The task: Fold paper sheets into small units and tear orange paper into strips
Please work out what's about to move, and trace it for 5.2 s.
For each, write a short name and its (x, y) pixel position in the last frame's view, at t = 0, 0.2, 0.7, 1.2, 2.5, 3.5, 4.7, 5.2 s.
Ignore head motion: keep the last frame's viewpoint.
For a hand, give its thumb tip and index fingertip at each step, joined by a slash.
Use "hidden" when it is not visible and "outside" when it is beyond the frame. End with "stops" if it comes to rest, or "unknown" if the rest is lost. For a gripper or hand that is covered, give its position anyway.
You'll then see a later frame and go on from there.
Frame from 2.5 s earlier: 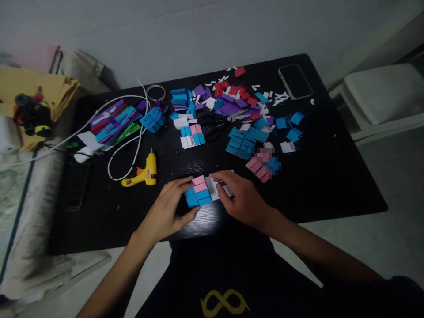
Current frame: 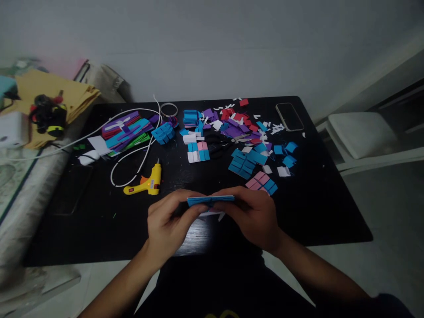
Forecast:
white folded paper rectangle: (212, 213) (212, 214) (213, 216) (209, 216) (213, 220) (224, 224) (230, 222) (229, 222)
blue and pink paper tile panel: (211, 201) (211, 202) (213, 196) (214, 197) (213, 200) (212, 206) (208, 206) (208, 209)
left hand: (204, 204)/(203, 200) (204, 204)/(203, 203) (200, 204)/(198, 186) (202, 205)/(195, 200) (199, 197)/(200, 196) (209, 204)/(209, 192) (209, 206)/(209, 196) (205, 201)/(205, 198)
right hand: (214, 204)/(210, 198) (214, 205)/(210, 197) (218, 198)/(220, 191) (216, 198)/(215, 189) (214, 205)/(220, 188) (219, 203)/(220, 199) (223, 209)/(219, 206) (219, 209)/(220, 210)

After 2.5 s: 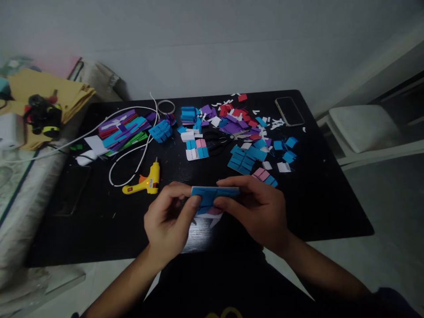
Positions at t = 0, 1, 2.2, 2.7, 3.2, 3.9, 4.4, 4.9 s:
white folded paper rectangle: (212, 218) (224, 222) (230, 219) (229, 220) (238, 226) (214, 184) stops
blue and pink paper tile panel: (212, 198) (211, 204) (207, 204) (208, 207) (211, 219) (198, 190) (193, 194) (198, 195)
left hand: (197, 195)/(198, 194) (208, 202)/(208, 190) (208, 204)/(207, 194) (204, 199)/(203, 196) (210, 214)/(215, 206) (196, 191)/(198, 179) (187, 191)/(187, 177) (190, 202)/(198, 183)
right hand: (213, 202)/(218, 186) (218, 201)/(219, 197) (222, 206)/(219, 204) (218, 207)/(219, 208) (221, 208)/(221, 207) (224, 187)/(219, 179) (199, 212)/(191, 197) (200, 211)/(194, 191)

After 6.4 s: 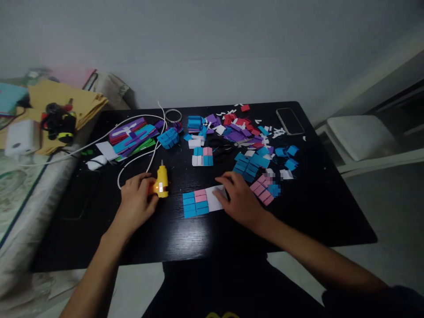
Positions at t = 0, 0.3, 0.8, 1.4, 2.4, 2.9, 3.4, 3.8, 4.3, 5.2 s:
yellow hot glue gun: (161, 183) (161, 178) (171, 189) (174, 192) (190, 190) (183, 190) (180, 204) (181, 206) (161, 179) (164, 178)
white folded paper rectangle: (213, 199) (215, 197) (210, 193) (208, 194) (207, 198) (207, 197) (208, 197) (208, 197) (207, 197) (223, 200)
blue and pink paper tile panel: (195, 203) (199, 208) (221, 216) hidden (236, 198) (236, 197) (237, 197) (239, 196) (240, 194) (245, 206)
left hand: (156, 192)/(157, 181) (162, 187)/(161, 178) (174, 195)/(172, 191) (178, 199)/(174, 199) (194, 193)/(187, 198) (187, 194)/(176, 204) (183, 209)/(173, 217) (186, 212)/(175, 217) (162, 189)/(159, 178) (206, 165)/(193, 152)
right hand: (215, 188)/(214, 178) (227, 205)/(213, 197) (216, 192)/(203, 198) (203, 213)/(202, 193) (211, 217)/(203, 203) (211, 217)/(204, 204) (211, 217)/(205, 203) (212, 215)/(206, 202) (214, 212)/(206, 204) (232, 200)/(224, 193)

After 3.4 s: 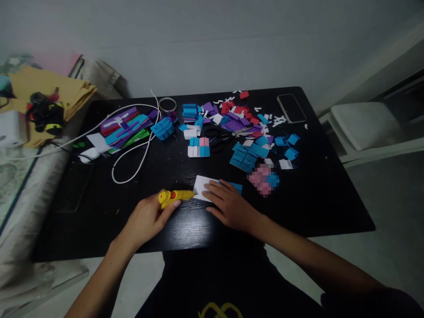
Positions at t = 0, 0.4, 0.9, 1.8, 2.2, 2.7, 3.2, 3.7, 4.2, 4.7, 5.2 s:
yellow hot glue gun: (175, 196) (177, 198) (156, 171) stops
white folded paper rectangle: (204, 188) (204, 188) (203, 188) (217, 191) (217, 191) (217, 191) (217, 191) hidden hidden hidden hidden
blue and pink paper tile panel: (234, 188) (236, 187) (237, 185) (240, 196) (240, 196) (240, 196) (240, 196) hidden hidden hidden hidden
white, blue and pink paper tile panel: (199, 147) (199, 147) (199, 147) (198, 149) (200, 153) (222, 176) (214, 179) (209, 189) stops
left hand: (179, 201)/(169, 208) (181, 203)/(171, 209) (158, 181)/(155, 170) (203, 156)/(189, 143) (203, 162)/(190, 149) (211, 196)/(213, 165) (205, 193)/(204, 176) (202, 199)/(210, 183) (201, 199)/(209, 184) (204, 201)/(208, 184) (206, 203)/(211, 187)
right hand: (208, 208)/(202, 195) (209, 206)/(202, 193) (211, 204)/(203, 195) (228, 191)/(220, 185) (248, 159)/(242, 165) (220, 177)/(220, 169) (215, 180)/(215, 169) (216, 189)/(213, 178) (216, 193)/(213, 181) (219, 197)/(213, 185) (215, 198)/(214, 179)

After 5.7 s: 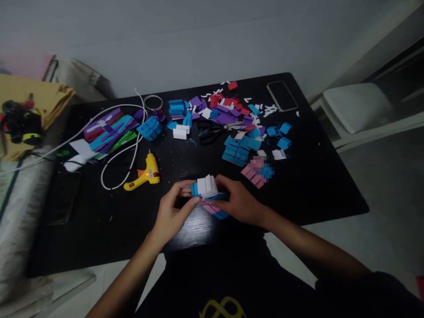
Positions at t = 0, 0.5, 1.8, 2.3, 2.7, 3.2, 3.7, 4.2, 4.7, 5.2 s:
white folded paper rectangle: hidden (209, 197) (213, 219) (215, 218) (210, 203) hidden hidden hidden hidden hidden
blue and pink paper tile panel: (217, 211) hidden (213, 227) (218, 223) (214, 217) (219, 197) (220, 192) stops
white, blue and pink paper tile panel: (205, 188) (201, 199) (207, 199) (207, 199) (194, 182) (192, 197) (196, 198) (198, 198) stops
left hand: (199, 197)/(195, 183) (201, 203)/(193, 188) (199, 190)/(197, 192) (200, 191)/(198, 190) (189, 174)/(182, 177) (184, 201)/(175, 190) (202, 212)/(194, 186) (203, 212)/(198, 188) (209, 213)/(200, 188) (209, 213)/(199, 188)
right hand: (204, 201)/(212, 195) (209, 203)/(204, 196) (210, 189)/(211, 188) (209, 189)/(212, 183) (223, 230)/(205, 174) (216, 182)/(210, 175) (200, 220)/(197, 193) (199, 225)/(198, 193) (202, 230)/(199, 195) (204, 220)/(204, 186)

